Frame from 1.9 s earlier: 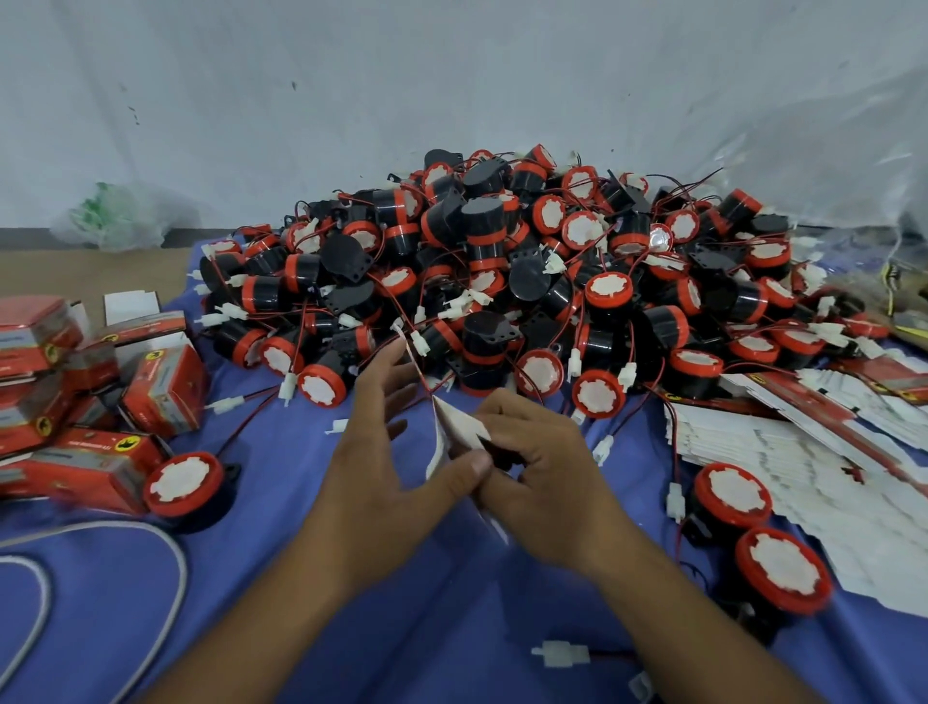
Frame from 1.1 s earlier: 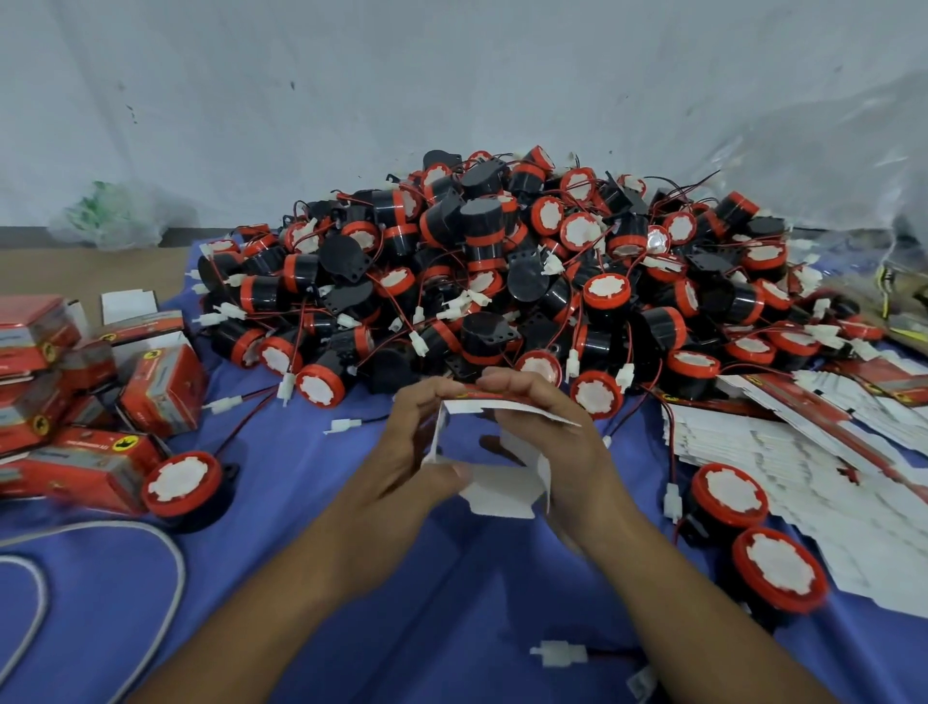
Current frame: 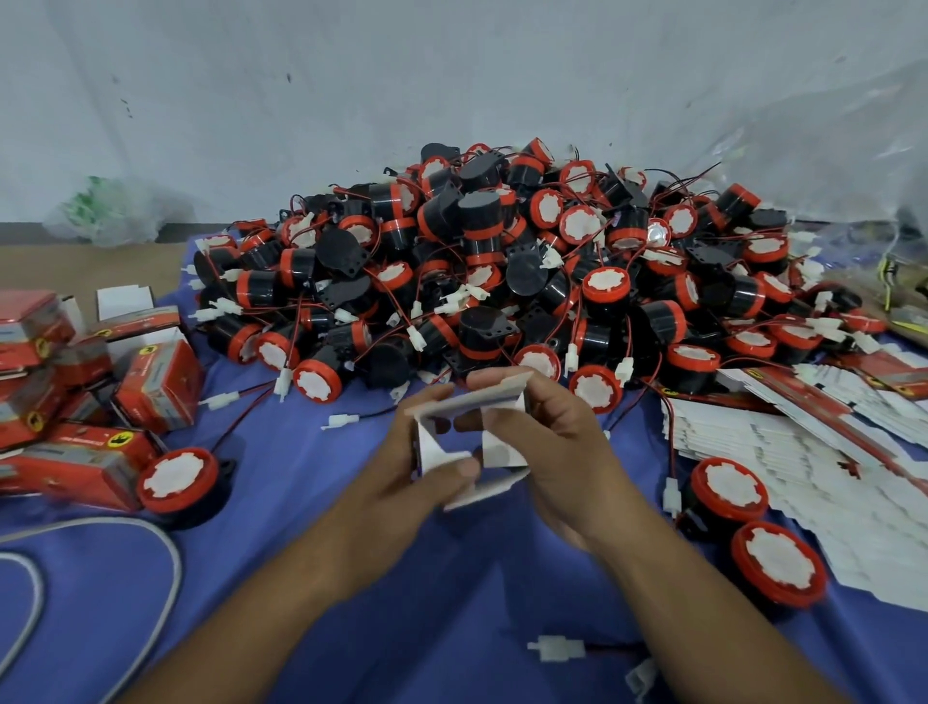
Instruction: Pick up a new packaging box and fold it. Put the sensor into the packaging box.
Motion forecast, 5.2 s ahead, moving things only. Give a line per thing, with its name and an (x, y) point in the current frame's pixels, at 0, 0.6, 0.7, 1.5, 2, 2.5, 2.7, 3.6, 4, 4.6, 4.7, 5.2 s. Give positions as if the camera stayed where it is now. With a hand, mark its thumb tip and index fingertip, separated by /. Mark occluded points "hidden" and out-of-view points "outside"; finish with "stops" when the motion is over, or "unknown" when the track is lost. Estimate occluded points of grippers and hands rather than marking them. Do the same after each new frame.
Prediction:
red and white packaging box: (471, 440) (453, 422) (446, 415) (443, 452) (443, 443) (446, 441) (442, 439) (444, 436) (451, 427) (447, 426) stops
black and red wired sensor: (594, 388) (594, 388) (594, 388) (594, 388) (594, 388) (594, 388) (594, 388) (594, 388) (594, 388) (601, 380) (604, 384) (618, 332)
left hand: (480, 471)/(467, 389) (431, 417)/(439, 386) (420, 410)/(434, 381) (490, 486)/(452, 380) (477, 473)/(447, 375) (474, 462)/(439, 372) (475, 461)/(439, 367) (457, 497)/(455, 399) (422, 498)/(405, 434) (433, 474)/(422, 441) (438, 479)/(419, 424) (438, 489)/(417, 404)
right hand: (484, 414)/(464, 388) (495, 426)/(462, 356) (474, 412)/(468, 345) (453, 413)/(451, 373) (438, 437)/(426, 386) (444, 430)/(433, 385) (440, 433)/(446, 352) (458, 495)/(448, 431) (468, 472)/(506, 414) (593, 406)/(602, 354) (599, 410)/(608, 360) (642, 321)/(630, 305)

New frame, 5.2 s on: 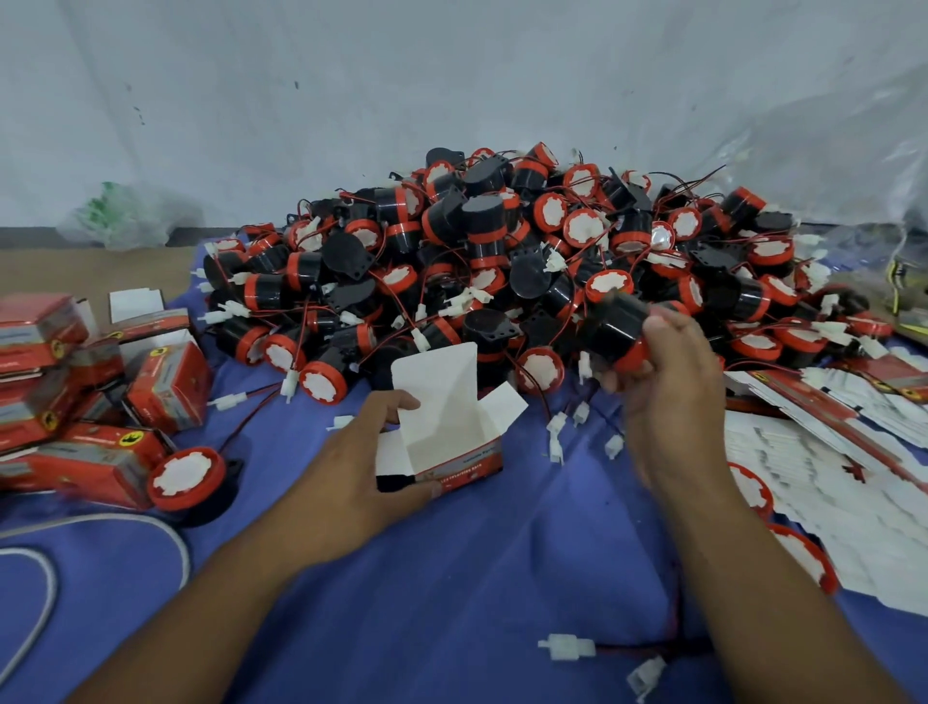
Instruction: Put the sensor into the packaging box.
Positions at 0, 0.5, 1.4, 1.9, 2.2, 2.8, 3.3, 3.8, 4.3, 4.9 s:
red and white packaging box: (447, 433) (454, 467) (459, 454) (454, 452) (445, 420) (462, 416) (466, 418) (464, 410) (463, 429) (471, 450)
black and red wired sensor: (619, 335) (457, 405) (471, 450) (473, 453) (473, 442) (474, 421) (472, 423) (470, 424) (469, 426) hidden
left hand: (441, 490)/(421, 406) (441, 494)/(445, 420) (448, 472)/(457, 419) (453, 477)/(463, 422) (453, 484)/(448, 442) (445, 466)/(397, 391) (455, 465)/(408, 358) (441, 452)/(444, 428) (433, 440)/(439, 430) (438, 457)/(444, 407)
right hand: (644, 324)/(632, 309) (472, 424)/(465, 372) (489, 401)/(502, 379) (475, 425)/(482, 416) (452, 472)/(443, 480) (440, 471)/(417, 432) (459, 469)/(442, 466) (456, 450)/(460, 419) (504, 390)/(506, 364) (476, 453)/(466, 422)

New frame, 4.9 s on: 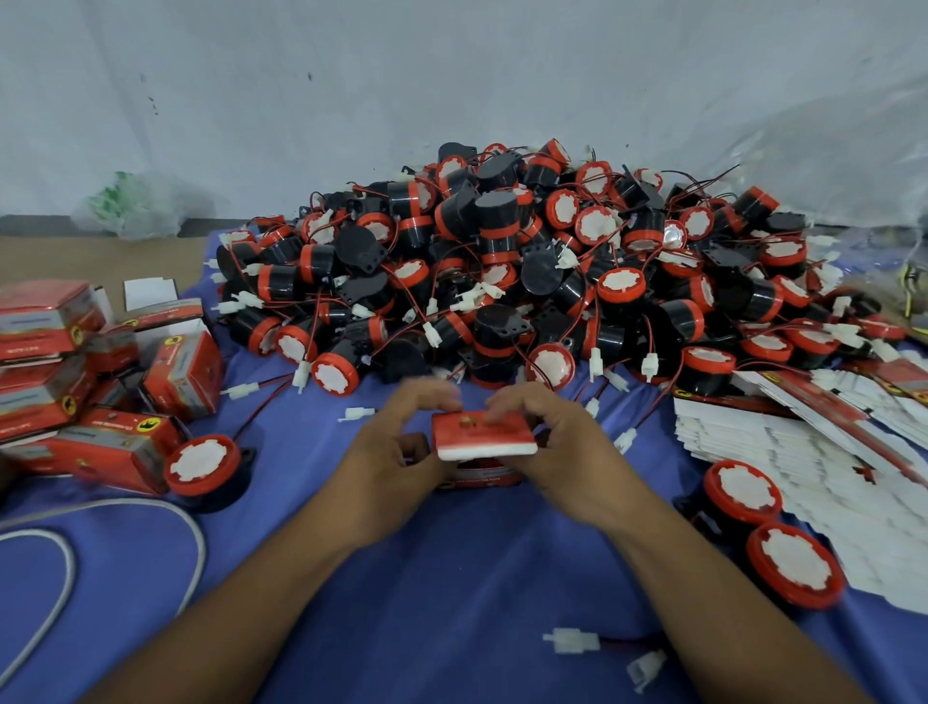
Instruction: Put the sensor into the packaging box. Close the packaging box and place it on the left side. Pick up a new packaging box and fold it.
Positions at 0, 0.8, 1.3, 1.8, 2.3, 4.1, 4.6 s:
red and white packaging box: (483, 443) (479, 459) (476, 446) (474, 437) (470, 421) (125, 337) (125, 337)
red and white packaging box: (838, 415) (838, 415) (838, 415) (838, 415) (838, 415) (831, 356) (610, 307)
left hand: (449, 450)/(456, 399) (453, 453)/(472, 417) (460, 468)/(474, 429) (463, 477)/(457, 405) (468, 454)/(453, 379) (367, 407)/(368, 395) (404, 395)/(398, 326)
right hand: (487, 446)/(478, 416) (487, 450)/(469, 418) (466, 479)/(461, 395) (474, 466)/(481, 408) (459, 466)/(472, 385) (818, 400)/(825, 414) (705, 268)/(679, 296)

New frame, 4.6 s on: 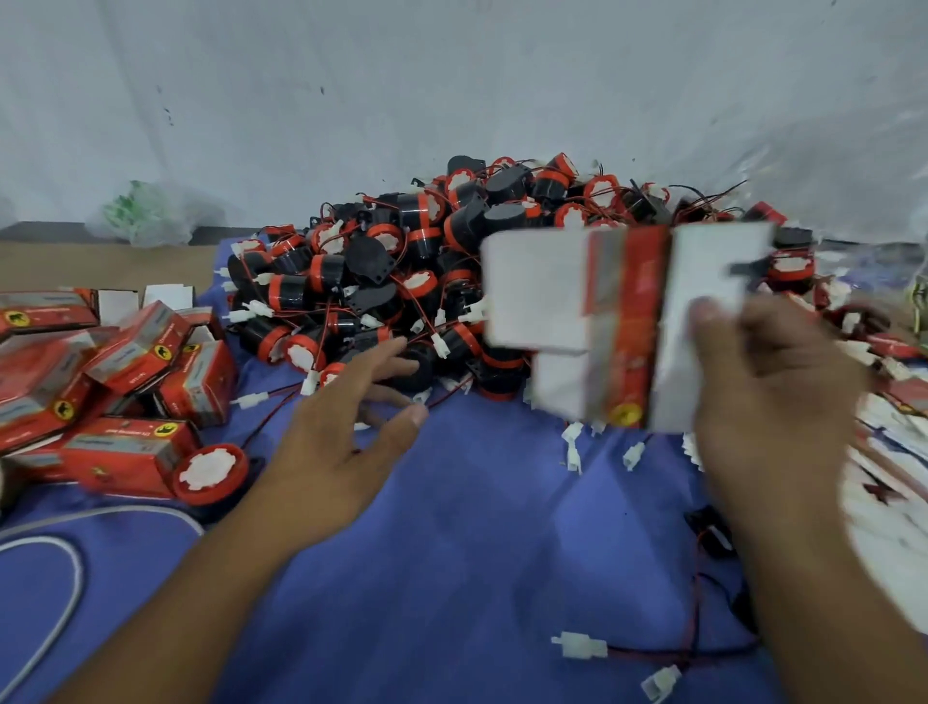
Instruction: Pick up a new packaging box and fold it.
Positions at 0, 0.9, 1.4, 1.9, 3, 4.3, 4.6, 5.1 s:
red and white packaging box: (624, 325) (469, 444) (479, 451) (477, 457) (488, 456) (492, 464) (501, 494) (492, 486)
left hand: (414, 408)/(410, 339) (402, 392)/(437, 390) (459, 436)/(389, 339) (446, 498)/(483, 375) (486, 447)/(490, 426) (469, 434)/(457, 467) (509, 497)/(504, 491) (522, 512)/(500, 422)
right hand: (718, 287)/(692, 315) (526, 400)/(533, 403) (527, 400)/(526, 409) (503, 423)/(473, 398) (526, 396)/(478, 386) (512, 413)/(478, 424) (495, 438)/(487, 400) (477, 474)/(487, 415)

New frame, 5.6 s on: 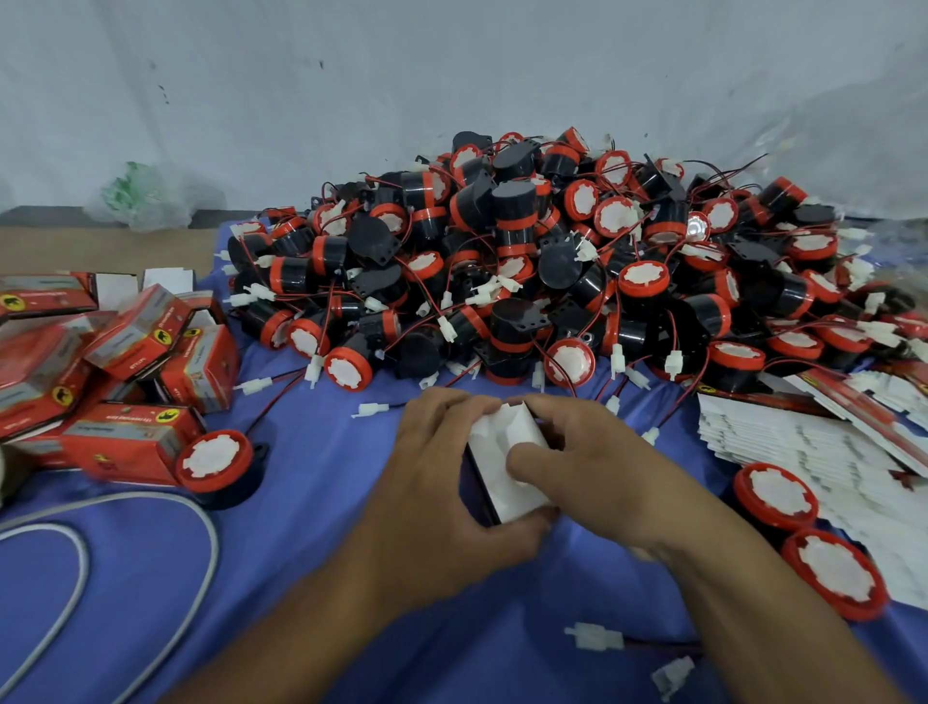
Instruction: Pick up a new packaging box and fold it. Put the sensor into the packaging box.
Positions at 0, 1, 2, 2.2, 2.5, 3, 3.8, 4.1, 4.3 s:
red and white packaging box: (506, 463) (489, 452) (488, 420) (490, 420) (492, 424) (517, 456) (496, 437) (492, 445) (483, 442)
black and red wired sensor: (568, 361) (568, 361) (568, 361) (568, 361) (568, 361) (560, 368) (607, 334) (499, 394) (501, 412)
left hand: (547, 511)/(506, 411) (539, 503)/(501, 398) (437, 478)/(439, 432) (462, 446)/(462, 413) (469, 456)/(451, 417) (480, 492)/(483, 433) (466, 477)/(461, 416) (468, 476)/(462, 393) (466, 469)/(463, 393)
right hand: (510, 457)/(483, 441) (479, 433)/(487, 378) (502, 446)/(515, 416) (495, 454)/(532, 388) (604, 352)/(591, 388) (560, 418)/(560, 360) (602, 340)/(643, 299) (507, 418)/(490, 360) (517, 431)/(482, 375)

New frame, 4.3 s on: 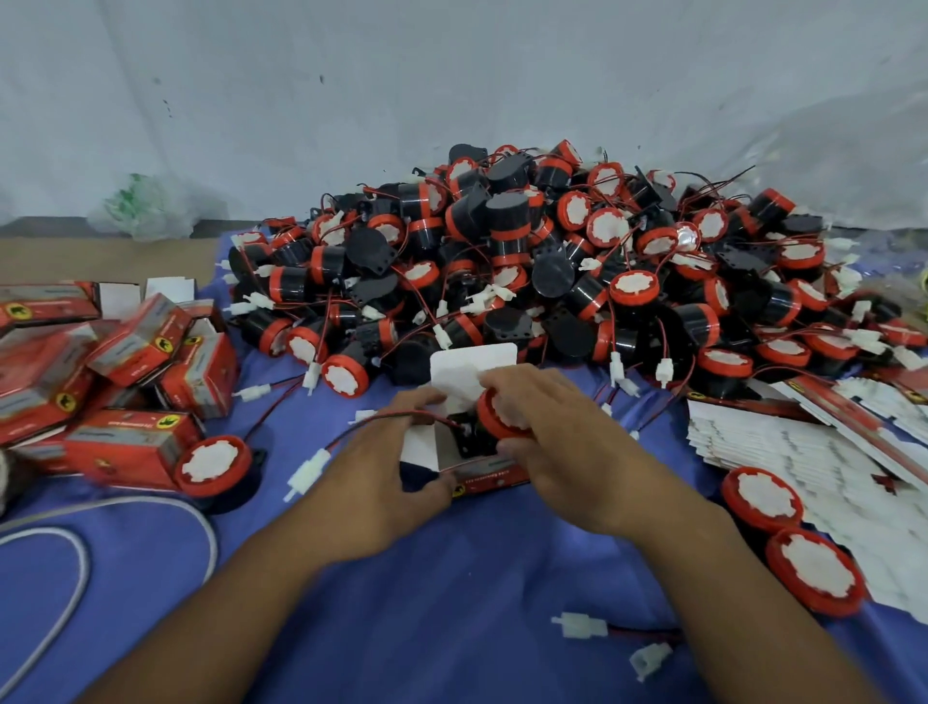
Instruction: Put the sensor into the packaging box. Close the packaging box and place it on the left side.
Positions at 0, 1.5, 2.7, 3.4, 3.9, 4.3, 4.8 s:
red and white packaging box: (476, 447) (480, 459) (492, 415) (494, 444) (501, 460) (495, 473) (496, 474)
black and red wired sensor: (493, 418) (499, 461) hidden (492, 436) hidden hidden hidden
left hand: (460, 474)/(456, 400) (443, 433)/(459, 444) (474, 450)/(481, 425) (473, 447)/(455, 402) (485, 471)/(486, 424) (473, 467)/(486, 427) (471, 473)/(496, 433)
right hand: (510, 436)/(475, 381) (492, 412)/(469, 393) (475, 479)/(498, 502) (495, 432)/(516, 367) (509, 466)/(494, 416) (506, 460)/(475, 425) (507, 456)/(478, 427)

